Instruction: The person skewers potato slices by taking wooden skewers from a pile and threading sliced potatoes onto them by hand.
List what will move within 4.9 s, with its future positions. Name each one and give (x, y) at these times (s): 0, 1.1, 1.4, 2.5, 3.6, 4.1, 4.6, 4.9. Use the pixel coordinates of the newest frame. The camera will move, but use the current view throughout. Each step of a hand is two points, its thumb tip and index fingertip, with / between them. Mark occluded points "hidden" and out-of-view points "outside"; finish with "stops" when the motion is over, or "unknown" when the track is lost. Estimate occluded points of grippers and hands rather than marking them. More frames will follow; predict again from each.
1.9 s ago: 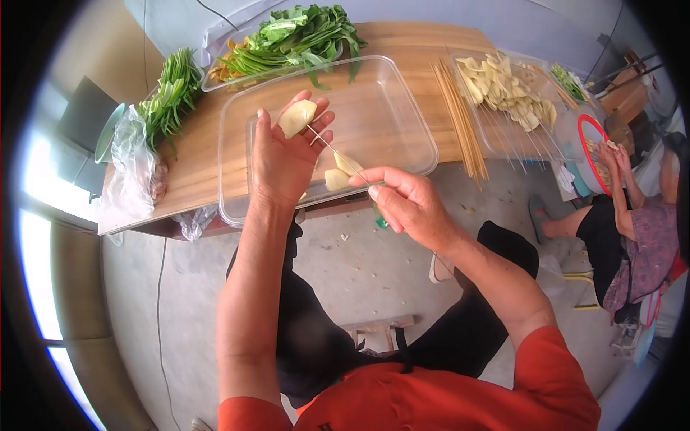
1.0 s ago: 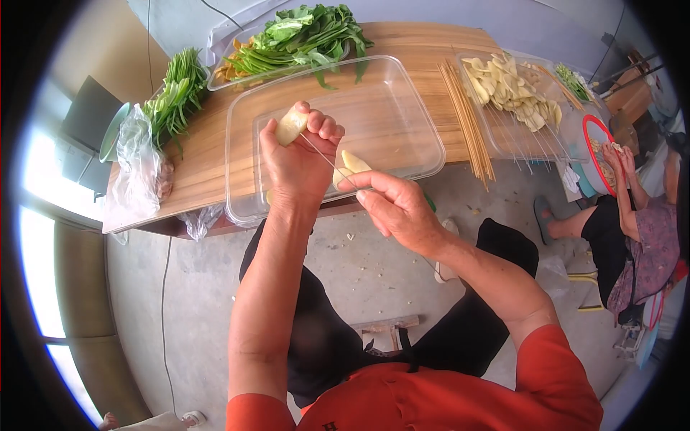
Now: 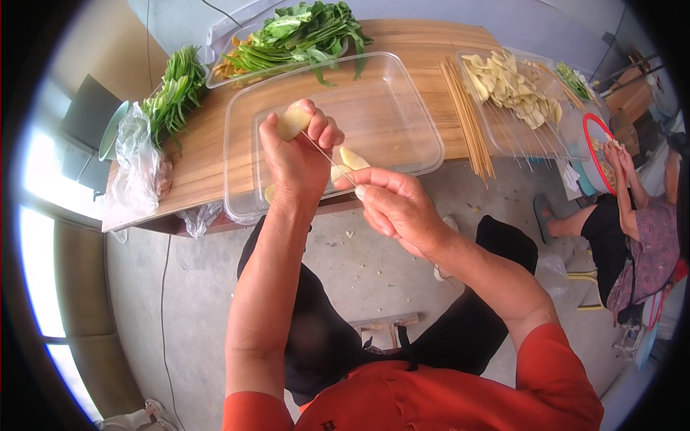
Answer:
thin metal skewer: (340, 169) (342, 168) (348, 166) (333, 168) (357, 155) (357, 154) (359, 154) (353, 155)
broad potato slice: (293, 122) (290, 122) (293, 119) (283, 122) (302, 107) (307, 109) (310, 111) (301, 113)
left hand: (278, 112)/(308, 113) (271, 109)/(309, 113) (270, 107)/(311, 111) (261, 119)/(297, 97) (296, 115)/(318, 110) (304, 118)/(325, 117) (308, 120)/(329, 123) (284, 101)/(326, 92)
right hand: (361, 188)/(339, 187) (362, 177)/(334, 174) (365, 177)/(335, 170) (343, 175)/(321, 161) (374, 166)/(349, 148) (372, 162)/(350, 146) (371, 162)/(349, 145) (369, 160)/(341, 145)

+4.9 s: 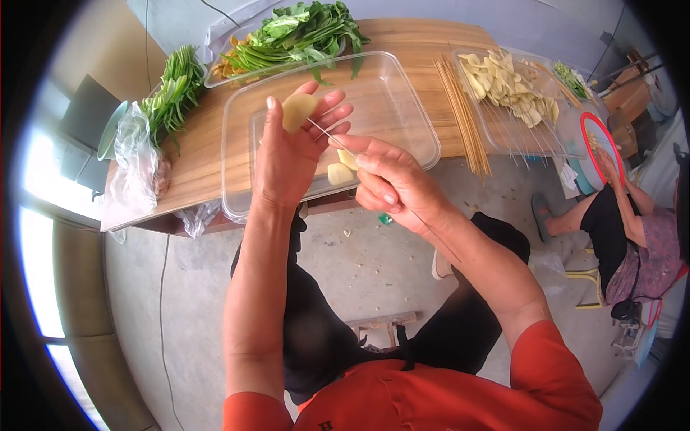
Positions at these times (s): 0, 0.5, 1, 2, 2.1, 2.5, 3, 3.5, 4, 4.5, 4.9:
thin metal skewer: (349, 152) (338, 163) (336, 166) (348, 161) (347, 157) (389, 126) (399, 144) (409, 151) (405, 154) (404, 153) (394, 157)
broad potato slice: (298, 111) (287, 122) (298, 125) (321, 131) (326, 129) (376, 90) (385, 109) (396, 112) (392, 115) (388, 117) (379, 126)
angular potato slice: (312, 157) (312, 157) (312, 157) (312, 157) (312, 157) (312, 157) (312, 157) (312, 157) (312, 157) (317, 156) (326, 140)
oval potato slice: hidden hidden hidden (273, 140) (273, 140) (273, 140) (273, 140) (275, 145) (397, 148) stops
left hand: (282, 99)/(322, 90) (266, 113)/(300, 110) unknown
right hand: (365, 156)/(337, 142) (348, 169)/(323, 156) (346, 169)/(322, 160) (346, 152)/(330, 158) (349, 147)/(332, 153) (402, 117)/(378, 123) (405, 139)/(385, 141) (413, 139)/(394, 142) (408, 142)/(390, 145) (405, 145)/(388, 146) (397, 152)/(379, 157)

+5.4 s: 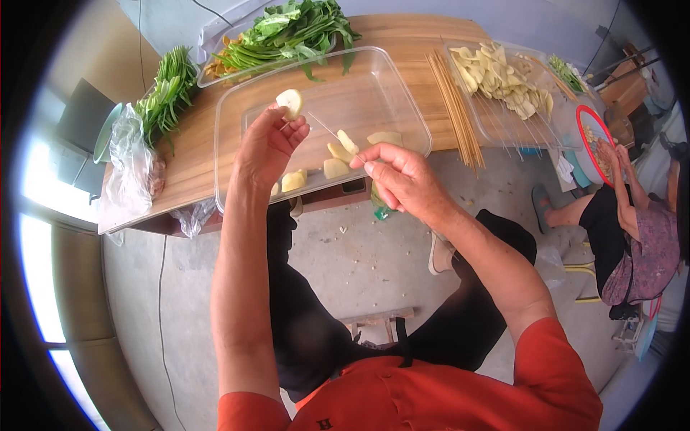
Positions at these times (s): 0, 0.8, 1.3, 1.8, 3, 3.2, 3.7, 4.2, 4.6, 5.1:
thin metal skewer: (362, 163) (360, 161) (362, 162) (348, 158) (343, 167) (343, 168) (344, 168) (345, 165) stops
broad potato slice: (347, 141) (344, 143) (345, 147) (332, 145) (323, 153) (323, 154) (324, 154) (325, 150) (325, 145) (323, 144)
angular potato slice: (289, 103) (296, 104) (299, 106) (281, 106) (269, 113) (269, 113) (271, 114) (285, 116) (286, 111) (285, 109)
left hand: (280, 107)/(288, 103) (289, 111)/(294, 103) (295, 112)/(301, 109) (260, 98)/(300, 77) (258, 103)/(280, 101) (258, 103)/(280, 100) (260, 104)/(282, 101) (274, 105)/(300, 105) (272, 103)/(304, 99) (263, 99)/(302, 94)
right hand: (369, 164)/(358, 172) (367, 166)/(356, 174) (366, 168)/(357, 172) (359, 165)/(345, 173) (354, 170)/(347, 162) (354, 170)/(347, 162) (354, 171)/(347, 163) (353, 170)/(352, 163) (354, 168)/(352, 159) (351, 165)/(342, 158)

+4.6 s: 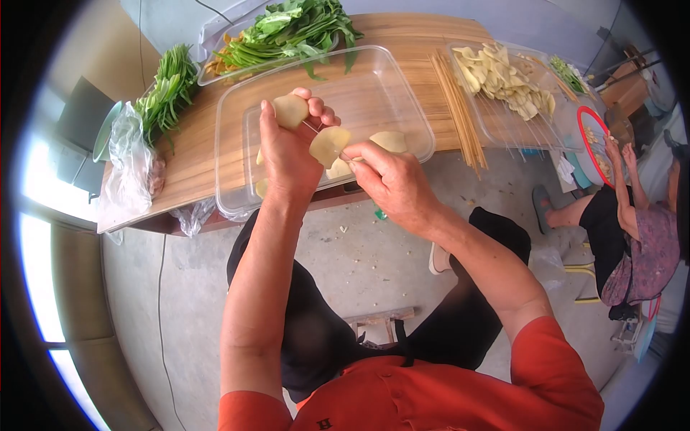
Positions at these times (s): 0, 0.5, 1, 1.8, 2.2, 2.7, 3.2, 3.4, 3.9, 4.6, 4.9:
thin metal skewer: (349, 162) (349, 163) (340, 168) (338, 174) (339, 169) (344, 154) (342, 154) (344, 155) (342, 161) (332, 167) (332, 170)
broad potato slice: (329, 145) (327, 144) (321, 151) (320, 157) (322, 154) (326, 137) (323, 142) (325, 139) (322, 143) (312, 151) (312, 156)
angular potato slice: (289, 110) (286, 109) (277, 116) (272, 118) (277, 118) (297, 105) (290, 115) (291, 112) (293, 110) (272, 114) (261, 115)
left hand: (274, 102)/(307, 98) (265, 98)/(305, 93) (263, 106)/(290, 106) (259, 111)/(281, 108) (264, 110)/(288, 109) (264, 105)/(307, 92) (260, 99)/(315, 84) (259, 101)/(312, 82) (265, 103)/(313, 81) (245, 107)/(291, 82) (239, 108)/(280, 81)
right hand: (357, 168)/(356, 160) (355, 165)/(346, 159) (349, 172)/(340, 164) (349, 175)/(341, 168) (346, 174)/(346, 166) (352, 158)/(350, 147) (359, 160)/(355, 153) (353, 159)/(353, 151) (348, 164)/(338, 157) (339, 167)/(326, 176) (338, 175)/(323, 178)

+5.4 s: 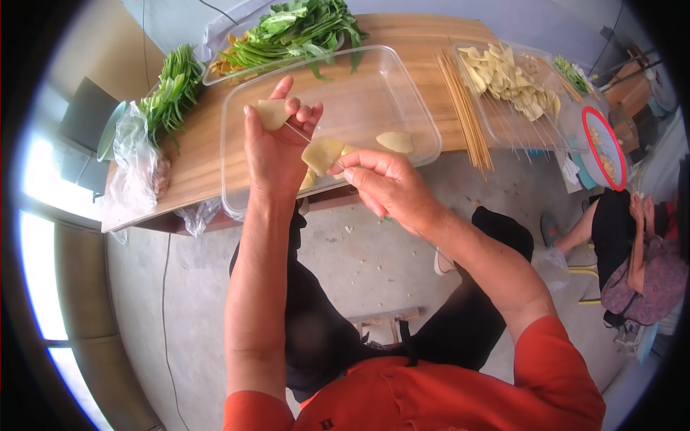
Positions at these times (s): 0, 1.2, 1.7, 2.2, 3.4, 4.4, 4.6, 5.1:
thin metal skewer: (343, 169) (344, 164) (344, 164) (344, 163) (371, 208) (368, 331) (363, 321) (365, 294)
broad potato slice: (322, 154) (324, 149) (323, 150) (324, 149) (352, 186) (352, 322) (349, 309) (355, 274)
angular potato slice: (272, 113) (285, 116) (285, 117) (287, 118) (324, 149) (318, 306) (324, 291) (341, 254)
left hand: (248, 105)/(292, 81) (270, 107)/(303, 94) (271, 110)/(298, 103) (273, 112)/(301, 102) (325, 167)/(343, 138) (334, 321)/(330, 271) (322, 297)/(334, 263) (330, 250)/(352, 240)
right hand: (348, 172)/(332, 176) (349, 165)/(336, 172) (347, 167)/(336, 172) (348, 166)/(337, 170) (375, 214)/(368, 200) (368, 340)/(371, 334) (370, 337)/(369, 330) (371, 301)/(363, 300)

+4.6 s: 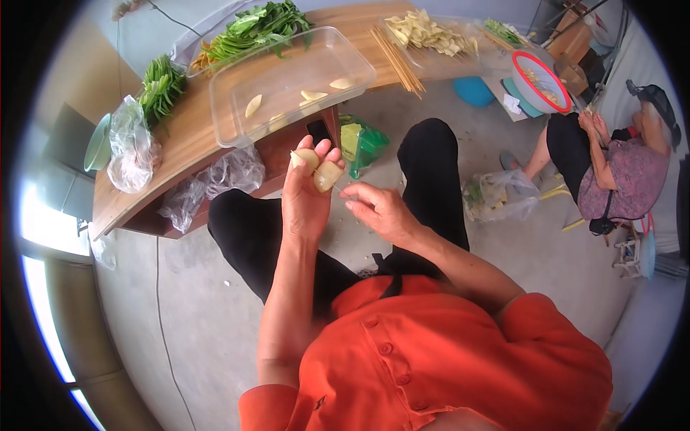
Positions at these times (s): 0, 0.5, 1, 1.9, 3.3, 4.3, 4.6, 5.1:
thin metal skewer: (341, 190) (342, 196) (347, 197) (352, 198) (367, 188) (363, 190) (358, 195) (356, 195)
broad potato slice: (327, 176) (330, 181) (335, 184) (342, 188) (363, 176) (358, 180) (352, 186) (350, 187)
angular potato slice: (305, 161) (316, 168) (323, 172) (331, 176) (353, 163) (346, 168) (339, 175) (339, 176)
left hand: (304, 159)/(309, 140) (307, 165)/(323, 156) (317, 169)/(330, 163) (328, 173)/(341, 169) (258, 119)/(249, 112) (310, 154)/(309, 151) stops
right hand: (350, 206)/(348, 198) (348, 200)/(342, 203) (352, 200)/(343, 204) (355, 202)/(348, 206) (367, 187)/(359, 191) (365, 190)/(357, 196) (360, 197)/(351, 203) (359, 197)/(351, 203)

